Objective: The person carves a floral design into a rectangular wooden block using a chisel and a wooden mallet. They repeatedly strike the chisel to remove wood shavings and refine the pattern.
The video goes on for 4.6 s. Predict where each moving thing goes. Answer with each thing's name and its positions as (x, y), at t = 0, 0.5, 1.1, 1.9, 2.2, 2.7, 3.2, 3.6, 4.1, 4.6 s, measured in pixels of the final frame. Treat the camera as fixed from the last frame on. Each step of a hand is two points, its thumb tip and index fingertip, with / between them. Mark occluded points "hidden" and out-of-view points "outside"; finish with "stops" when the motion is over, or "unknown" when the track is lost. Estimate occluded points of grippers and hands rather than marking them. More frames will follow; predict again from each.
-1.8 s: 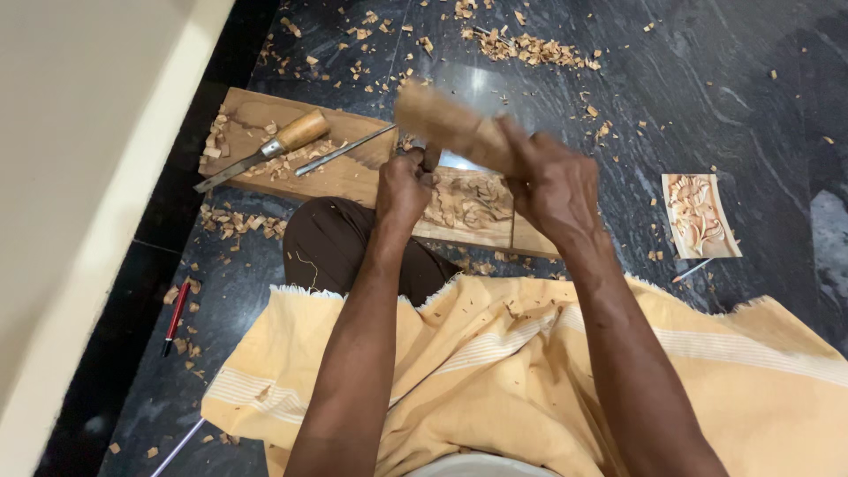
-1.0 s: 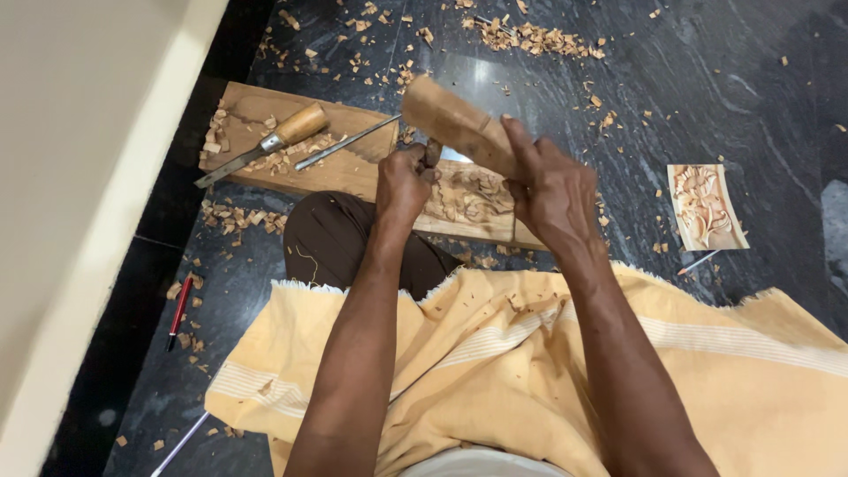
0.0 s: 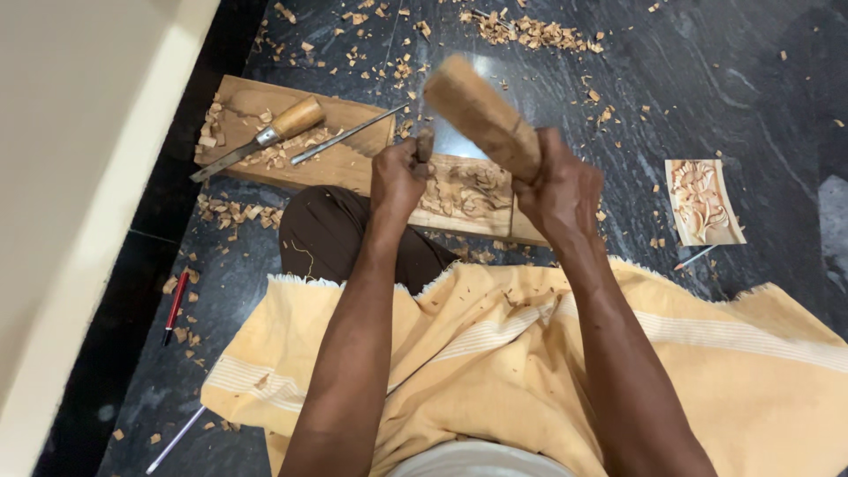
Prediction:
wooden mallet: (485, 119) (467, 137) (603, 130) (647, 94) (583, 84) (493, 99) (474, 129) (491, 113) (439, 153) (429, 139)
small dark-handled chisel: (424, 150) (430, 160) (449, 166) (414, 153) (419, 154) (425, 160) (407, 161) (413, 160) (409, 174) (409, 171)
left hand: (424, 163)/(426, 158) (431, 170)/(431, 163) (459, 169)/(456, 167) (421, 165)/(422, 161) (424, 168)/(427, 156) (427, 175)/(425, 161) (420, 166)/(418, 169) (425, 170)/(419, 163) (425, 174)/(423, 164) (415, 182)/(419, 170)
right hand: (520, 174)/(537, 141) (515, 183)/(523, 157) (578, 197)/(613, 171) (591, 172)/(645, 154) (550, 155)/(600, 133) (504, 173)/(541, 136) (505, 187)/(526, 154) (516, 174)/(543, 145) (497, 182)/(502, 159) (490, 178)/(494, 154)

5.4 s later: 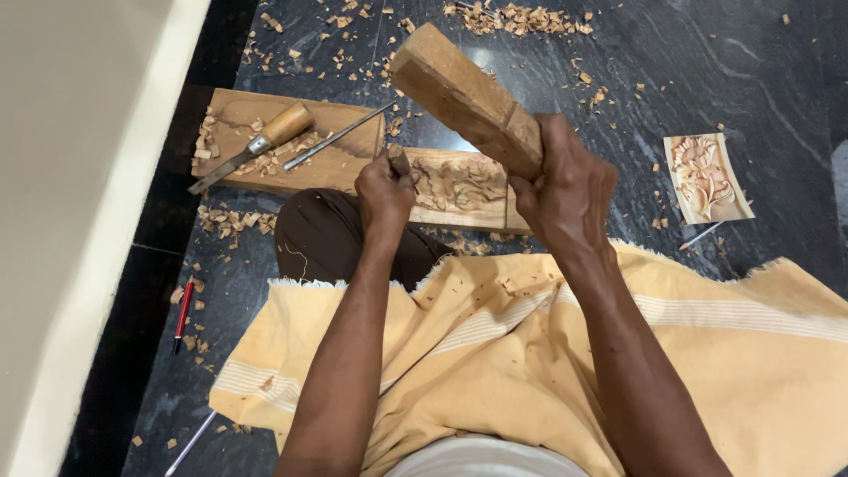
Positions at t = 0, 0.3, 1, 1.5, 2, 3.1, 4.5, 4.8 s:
wooden mallet: (469, 103) (446, 107) (431, 153) (469, 96) (434, 145) (441, 152) (455, 112) (440, 138)
small dark-handled chisel: (399, 164) (402, 165) (405, 178) (405, 173) (415, 175) (400, 175) stops
right hand: (513, 172)/(532, 129) (496, 170)/(508, 130) (497, 166)/(493, 159) (519, 164)/(534, 122) (500, 166)/(498, 149) (509, 188)/(501, 156) (515, 166)/(524, 135) (505, 181)/(504, 153)

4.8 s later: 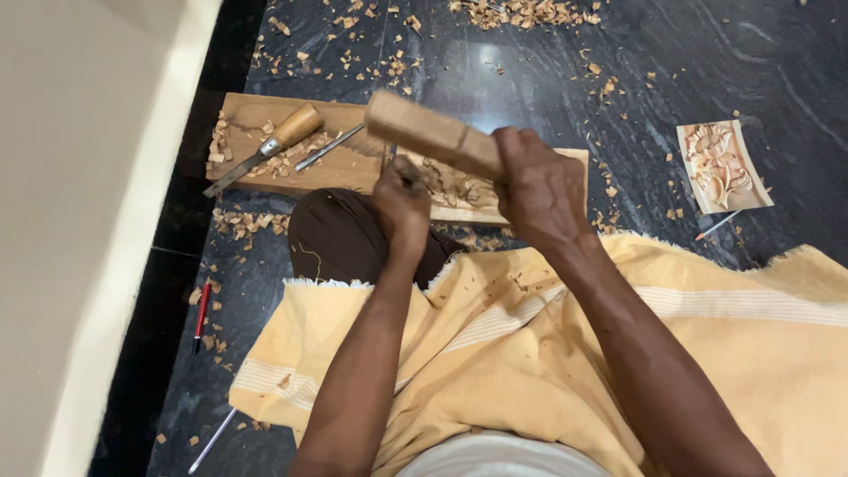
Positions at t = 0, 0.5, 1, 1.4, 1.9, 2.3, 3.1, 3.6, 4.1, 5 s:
wooden mallet: (437, 136) (448, 106) (442, 115) (454, 112) (455, 120) (438, 178) (506, 172) (478, 148) (443, 171) (492, 143)
small dark-handled chisel: (407, 174) (412, 175) (404, 177) (407, 179) (409, 181) (422, 201) (405, 194) (412, 194) (418, 197) (408, 194)
left hand: (415, 176)/(417, 176) (419, 177)/(420, 178) (416, 183)/(415, 180) (417, 183)/(413, 175) (418, 182)/(419, 180) (431, 196)/(427, 208) (416, 197)/(416, 189) (423, 193)/(424, 185) (430, 198)/(425, 194) (419, 198)/(416, 191)
right hand: (506, 177)/(502, 149) (511, 152)/(519, 122) (510, 165)/(515, 124) (520, 167)/(533, 120) (523, 172)/(528, 129) (512, 193)/(501, 169) (557, 214)/(564, 178) (539, 184)/(545, 152) (521, 194)/(514, 166) (546, 189)/(558, 154)

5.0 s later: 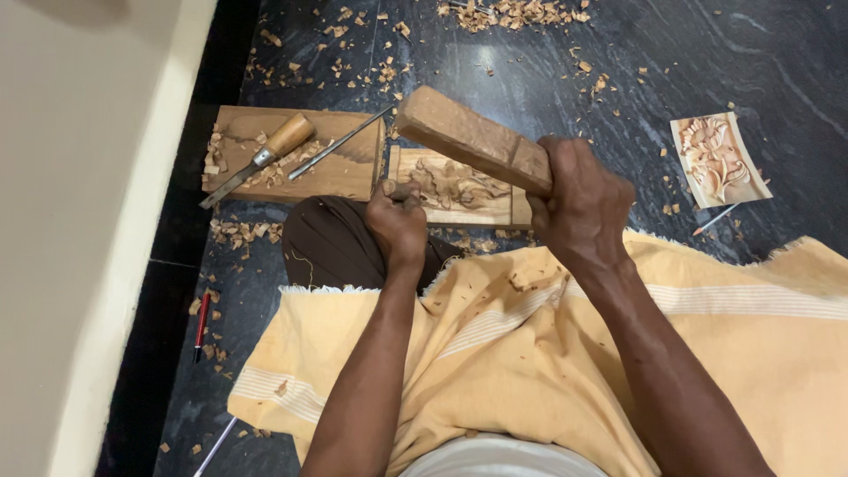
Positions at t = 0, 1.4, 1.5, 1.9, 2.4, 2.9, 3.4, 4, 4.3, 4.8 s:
wooden mallet: (477, 140) (431, 159) (485, 134) (566, 172) (554, 170) (583, 150) (579, 152) (565, 112) (517, 112) (528, 102)
small dark-handled chisel: (401, 193) (406, 199) (398, 175) (400, 143) (435, 146) (437, 147) (456, 152) stops
left hand: (413, 197)/(410, 190) (415, 190)/(413, 185) (408, 178)/(403, 175) (386, 100)/(389, 97) (453, 137)/(450, 136) (442, 143)/(445, 134) (451, 172)/(460, 162) (452, 174)/(464, 163) (453, 178)/(468, 169) (453, 177)/(468, 169)
right hand: (532, 184)/(540, 148) (507, 186)/(500, 163) (515, 196)/(536, 158) (547, 232)/(569, 210) (543, 229)/(571, 207) (555, 211)/(577, 192) (550, 214)/(576, 196) (544, 182)/(579, 161) (521, 174)/(549, 121) (529, 164)/(560, 113)

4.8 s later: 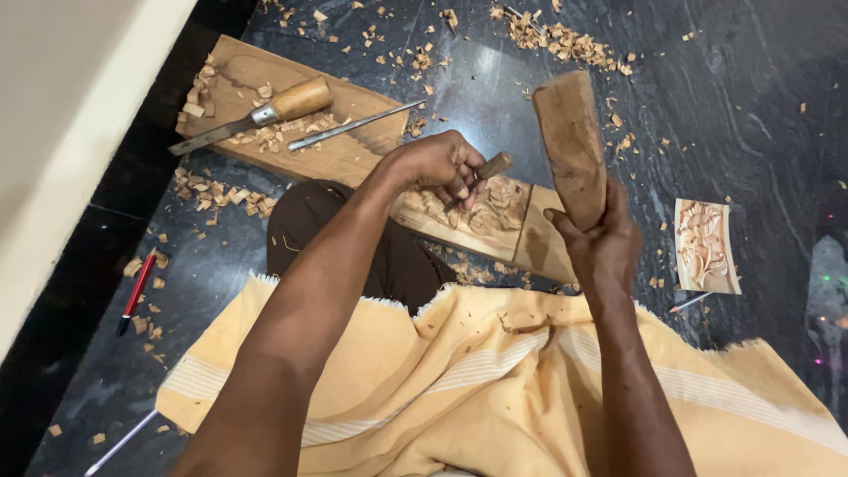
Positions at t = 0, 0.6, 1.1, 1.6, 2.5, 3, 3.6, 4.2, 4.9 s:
wooden mallet: (572, 152) (596, 175) (591, 184) (579, 179) (551, 149) (575, 167) (547, 153) (533, 167) (567, 167)
small dark-handled chisel: (480, 176) (465, 145) (471, 159) (471, 167) (473, 171) (467, 160) (469, 167) (463, 168) (465, 159)
left hand: (462, 196)/(481, 194) (454, 170)/(467, 161) (455, 184)/(474, 175) (452, 188)/(478, 178) (456, 195)/(468, 191) (451, 184)/(462, 179) (454, 189)/(466, 186) (448, 187)/(460, 184) (446, 181)/(460, 178)
right hand: (552, 213)/(600, 175) (560, 231)/(603, 206) (555, 238)/(597, 216) (546, 237)/(585, 216) (537, 212)/(583, 171) (544, 227)/(587, 195) (533, 213)/(578, 179) (533, 231)/(571, 185) (536, 226)/(582, 193)

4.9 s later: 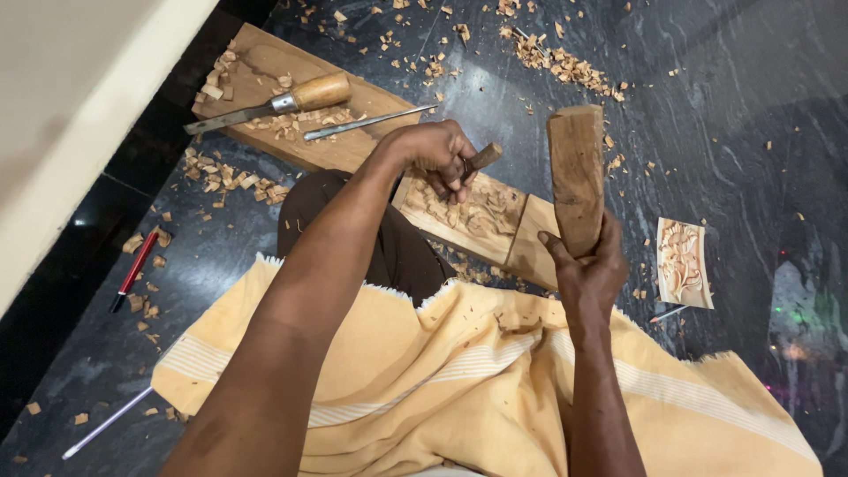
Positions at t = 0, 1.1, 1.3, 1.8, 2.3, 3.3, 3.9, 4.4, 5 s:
wooden mallet: (576, 182) (570, 185) (584, 185) (585, 180) (533, 175) (524, 219) (551, 184) (609, 201) (666, 217)
small dark-handled chisel: (474, 166) (466, 155) (475, 163) (471, 171) (474, 173) (463, 138) (478, 129) (474, 134) (492, 155)
carved wooden block: (493, 223) (493, 223) (493, 223) (493, 223) (493, 223) (493, 221) (512, 197) (512, 212) (520, 210)
left hand: (454, 185)/(468, 184) (453, 179)/(461, 177) (458, 183)/(469, 182) (453, 188)/(464, 188) (454, 193)/(465, 194) (454, 156)/(459, 154) (472, 153)/(482, 142) (468, 150)/(466, 152) (485, 172)/(491, 170)
right hand: (542, 234)/(587, 207) (535, 235)/(582, 208) (546, 238)/(592, 211) (545, 232)/(597, 203) (529, 237)/(573, 191) (511, 275)/(556, 252) (542, 238)/(576, 212) (568, 234)/(595, 237) (605, 246)/(621, 253)

